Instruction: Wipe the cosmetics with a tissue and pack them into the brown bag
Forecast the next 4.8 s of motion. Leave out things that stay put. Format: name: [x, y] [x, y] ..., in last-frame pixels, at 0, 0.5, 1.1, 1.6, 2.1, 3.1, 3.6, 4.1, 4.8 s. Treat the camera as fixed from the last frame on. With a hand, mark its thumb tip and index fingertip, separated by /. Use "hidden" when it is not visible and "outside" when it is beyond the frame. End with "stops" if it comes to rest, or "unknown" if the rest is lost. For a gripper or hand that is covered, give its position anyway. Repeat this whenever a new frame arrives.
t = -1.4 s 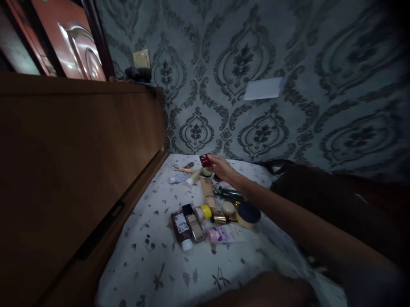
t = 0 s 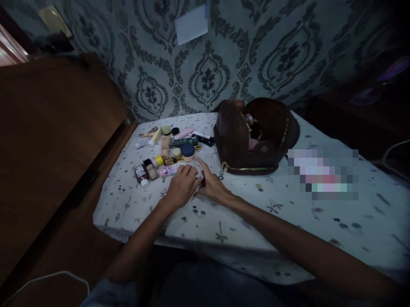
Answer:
red jar with gold lid: [202, 181] [193, 181] [196, 183] [199, 182] [198, 182] [197, 181] [195, 180] [196, 175] [201, 172]
white tissue: [197, 175] [184, 181] [183, 185] [188, 188] [189, 183] [189, 179] [182, 178] [186, 179] [192, 182]
left hand: [198, 178]/[198, 178] [183, 176]/[183, 176] [182, 180]/[182, 179] [187, 183]/[190, 175] [188, 179]/[193, 173] [191, 173]/[193, 174] [192, 171]/[192, 171] unknown
right hand: [195, 188]/[197, 157] [190, 192]/[189, 166] [192, 190]/[191, 176] [196, 190]/[191, 174] [200, 191]/[196, 176] [201, 188]/[194, 172] [201, 188]/[195, 172] [200, 183]/[198, 169] [202, 179]/[201, 166]

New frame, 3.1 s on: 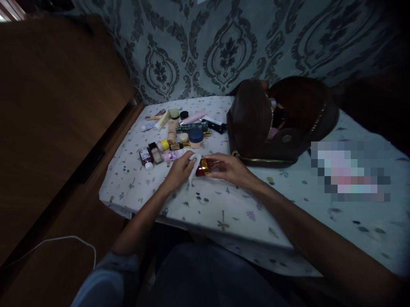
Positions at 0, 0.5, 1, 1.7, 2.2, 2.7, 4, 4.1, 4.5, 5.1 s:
red jar with gold lid: [202, 168] [201, 167] [203, 161] [209, 159] [210, 160] [208, 163] [216, 170] [217, 169] [211, 167] [214, 162]
white tissue: [194, 165] [187, 163] [191, 165] [198, 169] [198, 173] [193, 170] [206, 166] [207, 170] [197, 170] [201, 165]
right hand: [206, 175]/[200, 158] [207, 176]/[201, 158] [206, 170]/[206, 156] [209, 166]/[209, 152] [207, 168]/[211, 155] [205, 173]/[204, 155] [203, 177]/[205, 163] [204, 176]/[206, 163] [207, 172]/[204, 161] [215, 159]/[209, 154]

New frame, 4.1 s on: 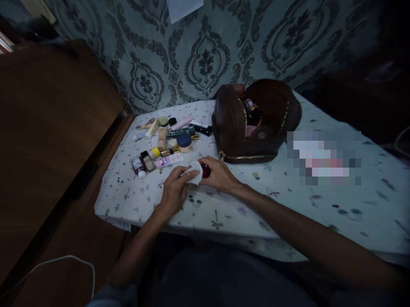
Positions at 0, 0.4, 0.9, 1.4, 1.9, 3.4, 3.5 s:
red jar with gold lid: [205, 171] [198, 169] [199, 164] [195, 166] [199, 160] hidden [263, 133]
white tissue: [194, 172] [185, 174] [188, 168] [183, 167] [190, 177] [211, 173] [210, 173]
left hand: [186, 181]/[199, 173] [183, 175]/[190, 165] [186, 173]/[193, 162] [180, 166]/[186, 156] [197, 175]/[192, 166] [208, 164]/[209, 169] [208, 164]/[209, 169]
right hand: [194, 178]/[195, 166] [194, 175]/[191, 164] [199, 162]/[195, 158] [201, 168]/[194, 159] [195, 170]/[199, 152] unknown

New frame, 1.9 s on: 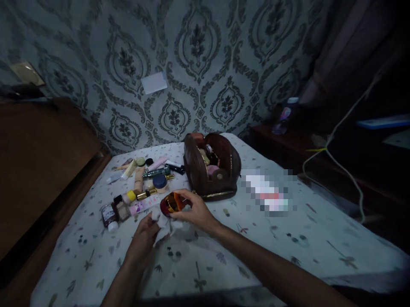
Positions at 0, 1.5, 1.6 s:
red jar with gold lid: [172, 204] hidden [220, 175]
white tissue: [163, 225] [185, 215] [185, 216]
left hand: [170, 221]/[166, 212] [181, 207]/[184, 210] [181, 206]/[184, 210]

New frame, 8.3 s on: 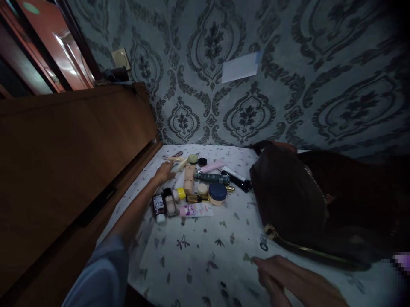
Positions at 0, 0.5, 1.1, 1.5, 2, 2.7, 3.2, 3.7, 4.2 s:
white tissue: hidden hidden [166, 167] hidden hidden [192, 159] [178, 158] [175, 175] [171, 195]
left hand: [174, 174]/[174, 165] [162, 167]/[162, 164] [168, 168]/[167, 165] [174, 161]/[173, 158] [177, 157]/[180, 152] [190, 163]/[192, 157] [178, 159]/[183, 158] unknown

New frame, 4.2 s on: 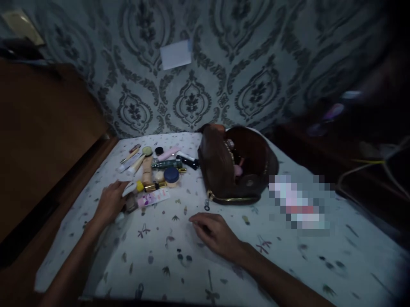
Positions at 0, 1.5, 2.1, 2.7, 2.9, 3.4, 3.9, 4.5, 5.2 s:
white tissue: [129, 188] hidden [158, 204] [183, 210] [177, 204] [175, 210] [177, 210] stops
beige foundation bottle with black cap: [131, 202] hidden [179, 209] [191, 221] [187, 227] [190, 219] [192, 219] [192, 220] [194, 215]
right hand: [196, 224]/[188, 223] [194, 225]/[187, 223] [172, 223]/[172, 205] [179, 229]/[183, 226] [176, 238]/[182, 234] [182, 222]/[182, 219] [194, 202]/[187, 217] [188, 207]/[186, 207] [190, 201]/[187, 199]

